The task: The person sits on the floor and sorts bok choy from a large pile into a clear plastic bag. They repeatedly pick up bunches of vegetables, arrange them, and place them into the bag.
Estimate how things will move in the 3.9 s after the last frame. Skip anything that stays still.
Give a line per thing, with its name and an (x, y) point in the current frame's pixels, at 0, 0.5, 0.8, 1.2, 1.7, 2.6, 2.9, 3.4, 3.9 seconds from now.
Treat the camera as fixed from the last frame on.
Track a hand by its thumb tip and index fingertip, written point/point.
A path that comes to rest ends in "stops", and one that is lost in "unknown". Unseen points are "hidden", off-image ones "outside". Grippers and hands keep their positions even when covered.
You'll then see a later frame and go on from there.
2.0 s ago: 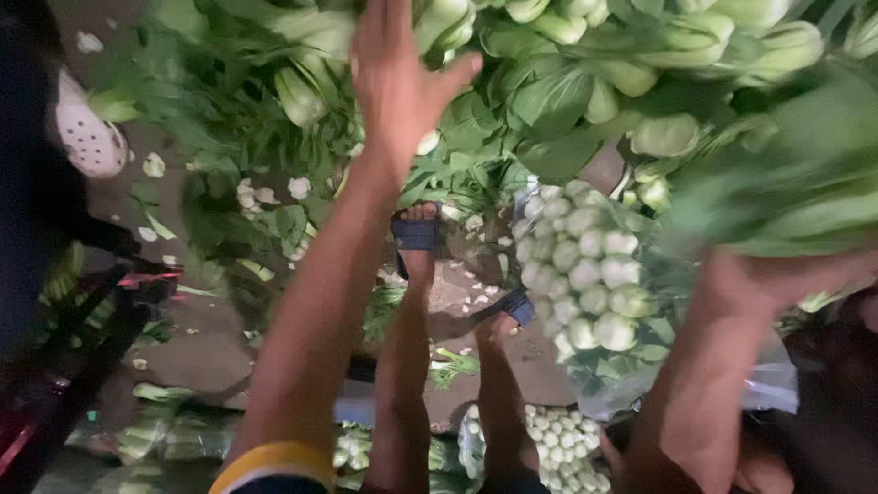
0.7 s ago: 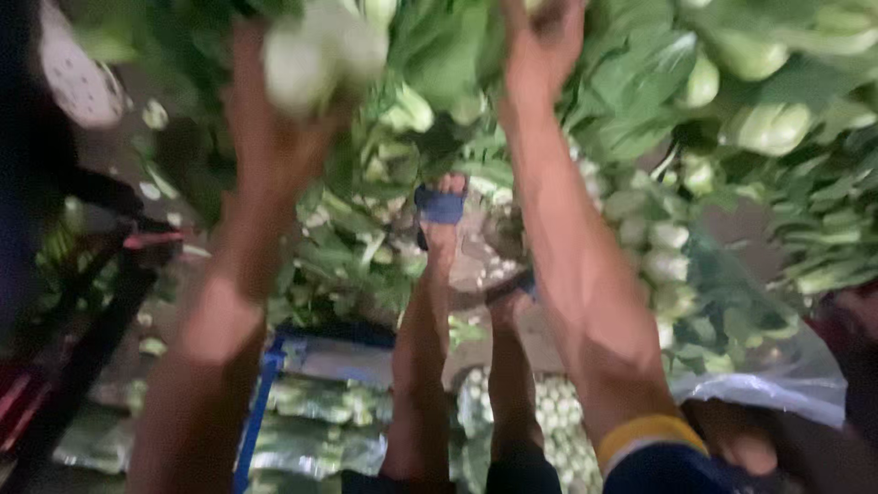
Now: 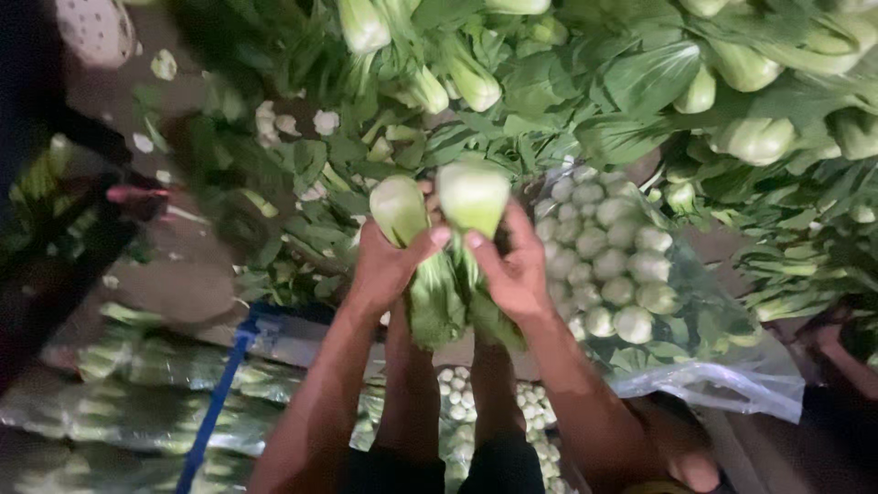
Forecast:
bunch of bok choy: (442, 240) (390, 215) (357, 178) (402, 198) (349, 244) (333, 286) outside outside (646, 479)
left hand: (451, 243)/(431, 203) (386, 208)/(383, 187) (375, 183)/(350, 146) (428, 214)/(401, 163) (358, 248)/(341, 219) (357, 284)/(305, 238) outside/(632, 432) outside/(662, 491) (635, 485)/(621, 444)
right hand: (465, 240)/(476, 198) (468, 120)/(497, 67) (536, 156)/(565, 114) (439, 173)/(450, 116) (426, 15)/(434, 1) (606, 227)/(680, 181) outside/(816, 462) outside/(718, 485) (676, 482)/(699, 453)

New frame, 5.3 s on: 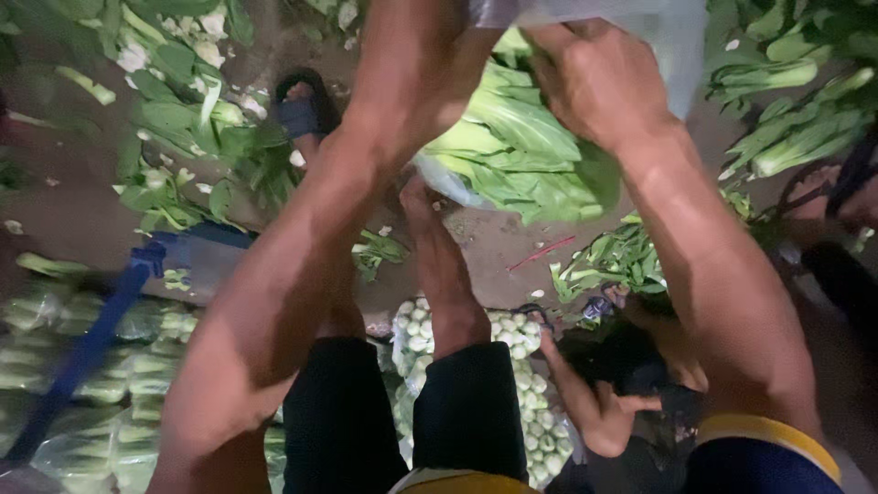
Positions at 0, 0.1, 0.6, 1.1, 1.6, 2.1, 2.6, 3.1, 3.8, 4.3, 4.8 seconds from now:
clear plastic bag of bok choy: (562, 96) (560, 95) (532, 90) (536, 115) (535, 115) (539, 127) (524, 141) (531, 103) (499, 90) (486, 55) (508, 96)
bunch of bok choy: (521, 144) (517, 148) (521, 145) (531, 159) (527, 140) (533, 140) (508, 145) stops
small bok choy stalk: hidden hidden hidden hidden hidden (461, 172) (562, 272) (488, 149) hidden hidden hidden
left hand: (506, 2)/outside (514, 14)/outside (442, 163)/(376, 89) (395, 191)/(405, 164) (402, 189)/(421, 179) (407, 186)/(428, 189) (385, 193)/(404, 176) (427, 227)/(422, 205) (416, 240)/(423, 213) (376, 193)/(385, 163) (418, 224)/(418, 195)
right hand: (535, 59)/(537, 22) (524, 70)/(537, 47) (470, 172)/(488, 128) (453, 202)/(441, 171) (465, 180)/(453, 153) (443, 195)/(446, 171) (544, 243)/(552, 235) (466, 176)/(464, 169) outside outside (633, 239)/(745, 181)

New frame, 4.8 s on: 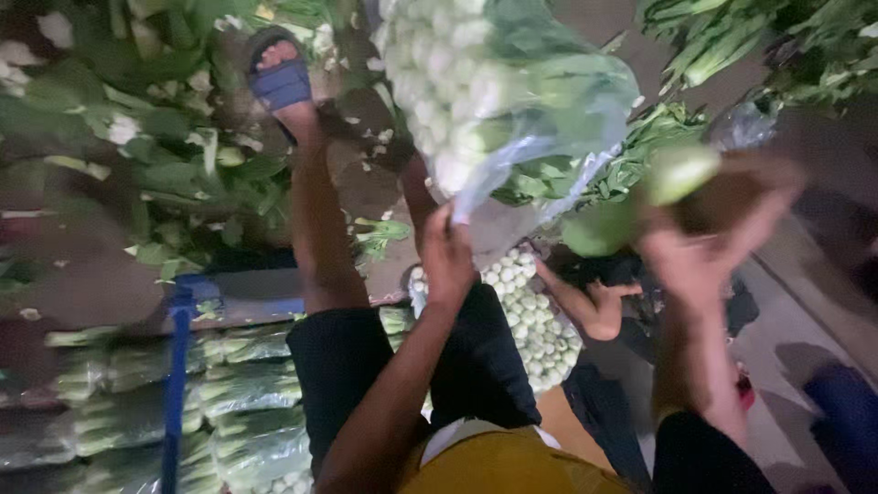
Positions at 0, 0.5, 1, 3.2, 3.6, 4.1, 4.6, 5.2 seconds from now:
clear plastic bag of bok choy: (508, 103) (508, 136) (496, 136) (485, 42) stops
single small bok choy: (652, 192) (488, 172) (503, 198) hidden hidden hidden hidden hidden
bunch of bok choy: hidden hidden hidden (241, 17) outside (202, 56) (274, 30) (228, 44)
left hand: (463, 222)/(455, 198) (441, 216)/(453, 215) (452, 195)/(433, 189) (315, 24)/outside (441, 49)/outside (222, 66)/(188, 30) (313, 49)/outside (257, 66)/(218, 35)
right hand: (640, 216)/(702, 170) (459, 189)/(439, 176) (597, 137)/(621, 122) outside outside outside outside (216, 6)/outside

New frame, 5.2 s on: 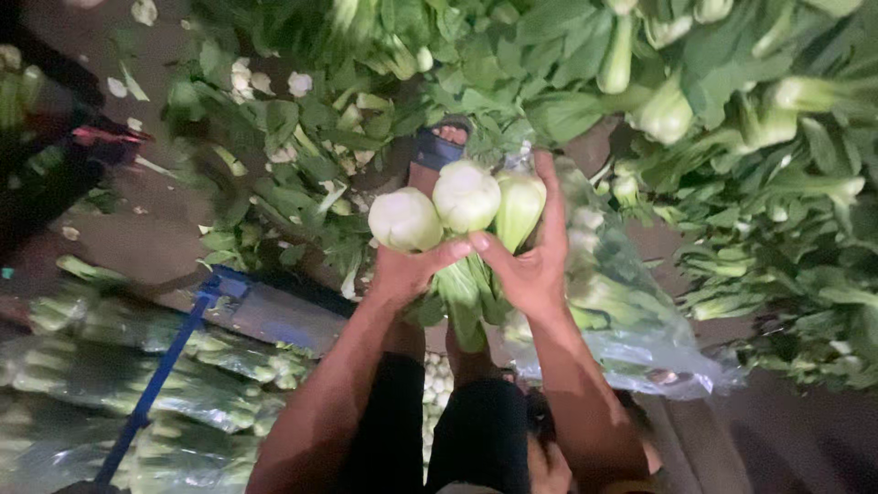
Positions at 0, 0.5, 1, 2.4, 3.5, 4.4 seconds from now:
clear plastic bag of bok choy: (604, 281) (604, 281) (604, 281) (604, 281) (554, 279) (561, 317)
bunch of bok choy: (460, 233) (376, 179) (294, 141) (366, 172) (581, 422) (645, 412)
left hand: (461, 244)/(441, 208) (415, 205)/(400, 170) (334, 171)/(320, 122) (382, 201)/(373, 169) (529, 414)/(531, 363) (619, 364)/(643, 341)
right hand: (480, 229)/(546, 160) (446, 137)/(446, 66) outside unknown

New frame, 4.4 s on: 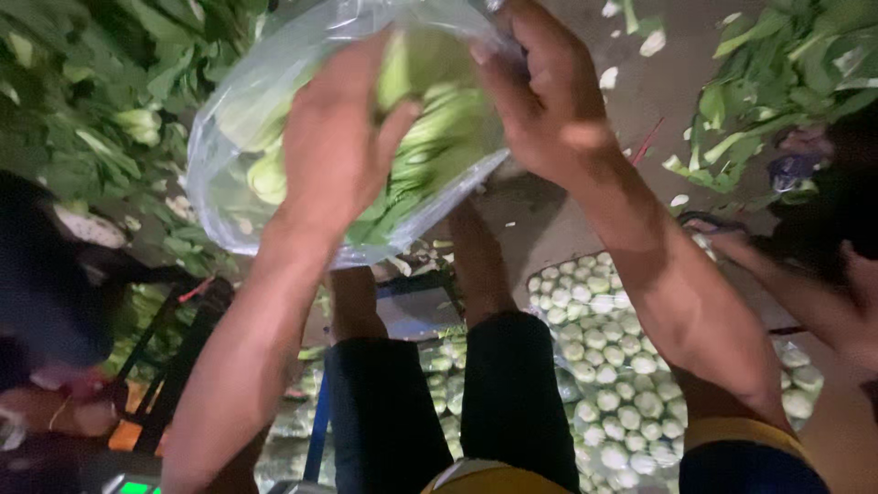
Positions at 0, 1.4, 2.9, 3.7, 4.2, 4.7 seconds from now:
clear plastic bag of bok choy: (350, 123) (341, 125) (325, 121) (215, 47) stops
bunch of bok choy: (370, 144) (365, 146) (304, 72) stops
bunch of bok choy: hidden hidden hidden outside outside (58, 133)
left hand: (417, 98)/(372, 26) (410, 213)/(419, 184) (222, 172)/(148, 156) (176, 218)/(175, 199) (31, 91)/outside (74, 111)/(62, 88)
right hand: (482, 57)/(478, 40) (426, 228)/(417, 220) (464, 137)/(501, 97) outside outside outside

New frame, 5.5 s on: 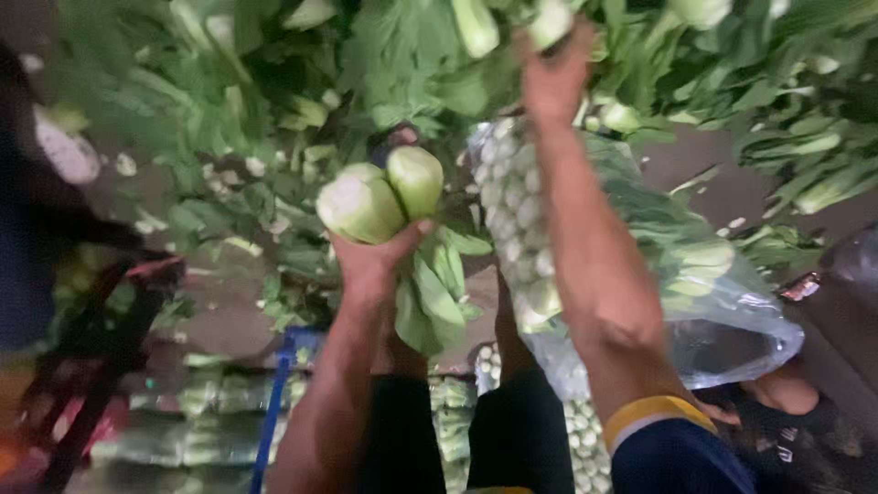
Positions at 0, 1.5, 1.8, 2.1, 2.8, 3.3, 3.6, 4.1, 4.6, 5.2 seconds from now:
clear plastic bag of bok choy: (638, 261) (638, 261) (638, 261) (638, 261) (638, 261) (638, 261) (632, 292) (633, 293) (651, 273) (617, 264)
bunch of bok choy: (398, 226) (393, 265) (471, 261) (655, 372) (672, 409) (711, 402) (719, 344) (614, 332) (618, 316) (628, 283)
left hand: (422, 222)/(368, 182) (405, 262)/(389, 218) (490, 271)/(454, 218) (657, 382)/(611, 325) (664, 415)/(615, 352) (732, 442)/(690, 384) (601, 339)/(559, 329) (609, 308)/(592, 278) (612, 298)/(583, 268) (558, 377)/(550, 360)
right hand: (528, 22)/outside (763, 55)/(873, 16) outside (756, 367)/(788, 308) (754, 423)/(770, 364) (679, 432)/(704, 377) (702, 390)/(759, 318) (601, 326)/(595, 265) (594, 278)/(593, 248) (564, 319)/(555, 301)

